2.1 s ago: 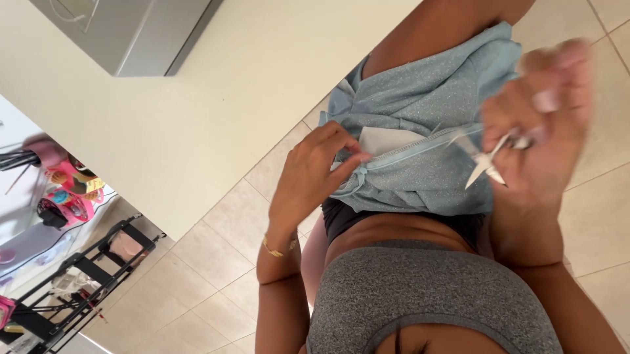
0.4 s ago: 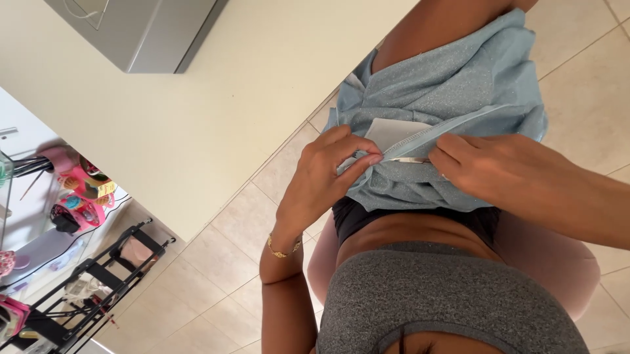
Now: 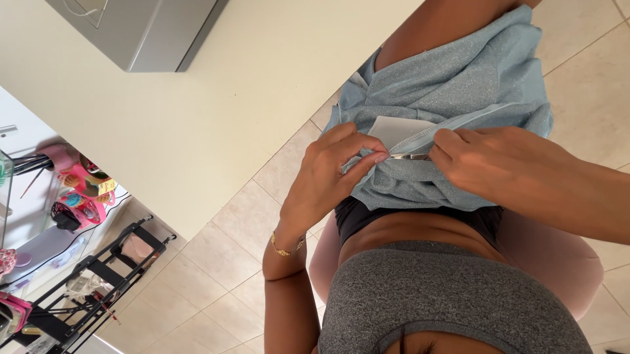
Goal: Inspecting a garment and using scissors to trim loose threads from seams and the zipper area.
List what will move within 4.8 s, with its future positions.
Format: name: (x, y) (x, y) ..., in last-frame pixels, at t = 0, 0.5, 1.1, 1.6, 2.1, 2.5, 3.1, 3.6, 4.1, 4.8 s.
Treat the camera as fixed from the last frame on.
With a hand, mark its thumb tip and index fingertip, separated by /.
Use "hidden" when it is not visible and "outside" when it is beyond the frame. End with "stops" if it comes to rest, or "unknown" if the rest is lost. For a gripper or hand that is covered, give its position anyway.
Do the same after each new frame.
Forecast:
light blue glittery garment with white lining: (443, 113) (444, 114) (439, 88) (432, 118) (438, 126) (441, 129) (442, 131) (442, 131) (442, 131) (438, 128)
small silver scissors: (417, 157) (416, 158) (417, 145) (443, 220) (441, 230) (432, 226) (432, 224) (433, 224) (431, 224) (437, 226)
left hand: (381, 153)/(383, 156) (380, 150)/(383, 154) (376, 147)/(379, 152) (407, 192)/(405, 193) (385, 210)/(382, 204) (389, 217)/(386, 212) (391, 217)/(388, 217) (394, 219)/(391, 216) (390, 223)/(391, 220) (246, 215)/(232, 205)
right hand: (481, 146)/(465, 164) (474, 146)/(462, 167) (423, 167)/(420, 153) (474, 212)/(452, 203) (435, 247)/(431, 247) (427, 241)/(422, 247) (428, 238)/(423, 246) (430, 239)/(422, 247) (433, 243)/(427, 248) (427, 228)/(438, 212)

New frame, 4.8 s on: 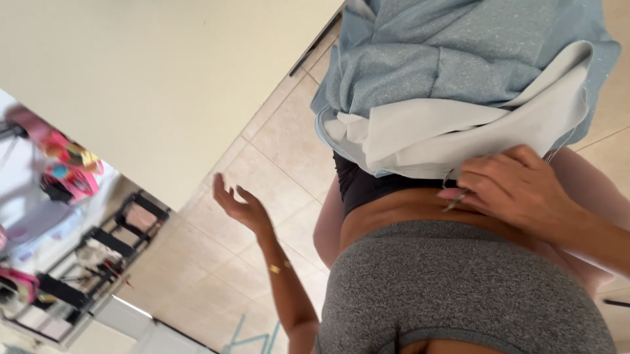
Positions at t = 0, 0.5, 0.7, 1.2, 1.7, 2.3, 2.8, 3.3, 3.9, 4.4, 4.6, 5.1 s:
light blue glittery garment with white lining: (463, 79) (472, 73) (477, 69) (495, 54) (514, 11) (520, 10) (527, 5) (527, 6) (524, 11) (520, 12) (522, 10) (525, 9)
small silver scissors: (456, 197) (448, 193) (500, 170) outside (496, 112) (487, 123) (497, 117) (496, 116) (491, 126) (506, 118) (511, 126) (497, 118)
left hand: (241, 187)/(224, 177) (388, 163)/(383, 160) (418, 171)/(409, 170) (456, 85)/(443, 58) (456, 76)/(440, 60) (465, 75)/(445, 63) (464, 74)/(449, 62) (465, 73)/(454, 62) (455, 77)/(447, 67) (456, 80)/(449, 70) (459, 77)/(451, 67) (459, 75)/(450, 64)
right hand: (444, 199)/(458, 180) (433, 179)/(458, 180) (498, 162)/(491, 166) (604, 44)/outside (474, 151)/(448, 116) (470, 161)/(444, 124) (492, 160)/(450, 128) (495, 157)/(448, 127) (481, 164)/(458, 142) (489, 159)/(464, 134) (490, 166)/(469, 141) (486, 159)/(441, 116)

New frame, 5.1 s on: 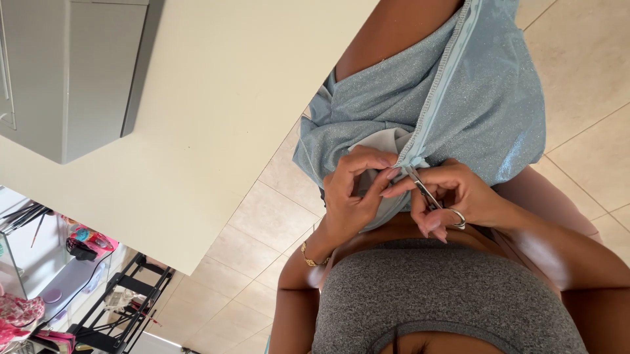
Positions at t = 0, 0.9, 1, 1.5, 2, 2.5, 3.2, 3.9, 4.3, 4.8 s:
light blue glittery garment with white lining: (433, 116) (433, 118) (432, 118) (427, 118) (428, 117) (427, 118) (425, 137) (434, 126) (435, 126) (435, 139)
small silver scissors: (429, 197) (469, 189) (465, 185) (435, 170) (436, 167) (480, 144) (447, 103) (548, 60) (572, 30) outside
left hand: (395, 165)/(384, 161) (390, 173)/(380, 161) (386, 173)/(378, 153) (397, 151)/(391, 117) (397, 148)/(389, 124) (398, 154)/(387, 136) (414, 141)/(420, 136) (396, 168)/(403, 164) (385, 170)/(394, 165) (514, 138)/(513, 108)
right hand: (424, 233)/(388, 194) (434, 201)/(433, 183) (428, 199)/(430, 179) (419, 192)/(416, 186) (421, 189)/(416, 188) (472, 171)/(450, 163) (440, 97)/(419, 94) (518, 95)/(499, 83) (534, 73)/(509, 55) (550, 125)/(557, 56)

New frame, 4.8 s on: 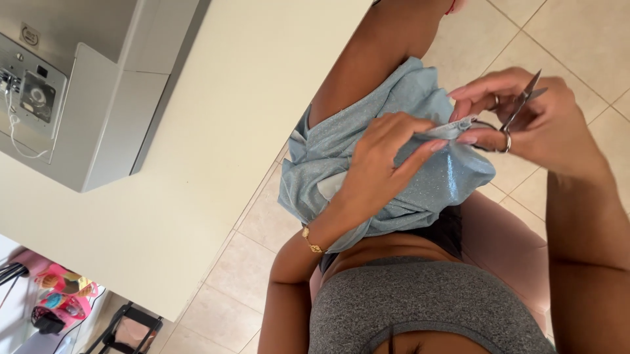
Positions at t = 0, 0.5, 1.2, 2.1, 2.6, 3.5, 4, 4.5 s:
light blue glittery garment with white lining: (389, 157) (393, 151) (393, 146) (394, 141) (393, 145) (401, 157) (401, 155) (407, 153)
small silver scissors: (514, 113) (523, 125) (485, 182) (478, 182) (538, 142) (521, 139) (478, 199) (440, 185)
left hand: (440, 148)/(436, 129) (439, 149)/(435, 154) (449, 146)/(449, 137) (447, 154)/(453, 152) (442, 153)/(447, 145) (434, 140)/(434, 143) (408, 141)/(451, 137) (423, 143)/(445, 124)
right hand: (464, 141)/(457, 95) (467, 121)/(512, 112) (481, 210)/(474, 212) (466, 207)/(446, 205) (520, 148)/(503, 126) (471, 135)/(476, 125) (435, 189)/(436, 184) (428, 212)/(422, 212)

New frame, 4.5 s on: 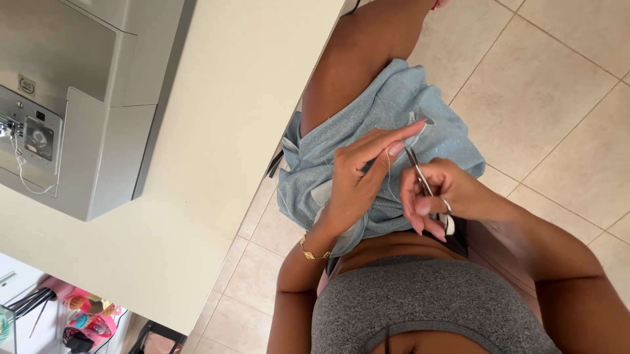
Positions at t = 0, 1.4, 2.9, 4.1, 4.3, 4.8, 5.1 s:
light blue glittery garment with white lining: (384, 155) (385, 153) (376, 168) (374, 155) stops
small silver scissors: (424, 184) (512, 126) (389, 252) (399, 224) (419, 225) (436, 226) (392, 223)
left hand: (399, 144)/(417, 123) (394, 145)/(419, 132) (315, 141)/(321, 136) (350, 202)/(351, 211) (346, 207)/(357, 205) (364, 206)/(362, 205) (361, 208)/(361, 203)
right hand: (414, 212)/(409, 212) (469, 143)/(446, 111) (366, 222)/(372, 231) (392, 189)/(383, 195) (394, 204)/(394, 205) (410, 249)/(404, 244) (381, 234)/(386, 246)

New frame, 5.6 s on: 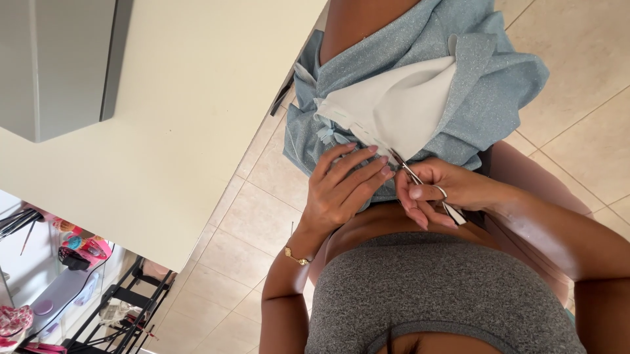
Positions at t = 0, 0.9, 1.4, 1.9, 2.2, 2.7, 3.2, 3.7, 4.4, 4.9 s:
light blue glittery garment with white lining: (411, 100) (411, 102) (407, 105) (397, 117) (399, 116) (406, 99) stops
small silver scissors: (421, 184) (416, 182) (475, 195) (481, 145) (525, 114) (464, 171) (469, 165) (470, 160) (468, 166) (460, 162)
left hand: (390, 174)/(391, 171) (391, 178)/(391, 180) (269, 213)/(274, 210) (312, 203)/(310, 186) (429, 148)/(427, 125) (432, 114)/(446, 98) (433, 114)/(451, 97) (436, 117)/(454, 99) (425, 117)/(452, 89) (420, 126)/(442, 71)
right hand: (409, 195)/(411, 211) (403, 194)/(406, 207) (440, 179)/(433, 179) (430, 147)/(442, 140) (466, 124)/(483, 117) (450, 206)/(435, 197) (459, 211)/(441, 207) (464, 199)/(444, 201) (463, 203)/(446, 206) (460, 196)/(442, 205)

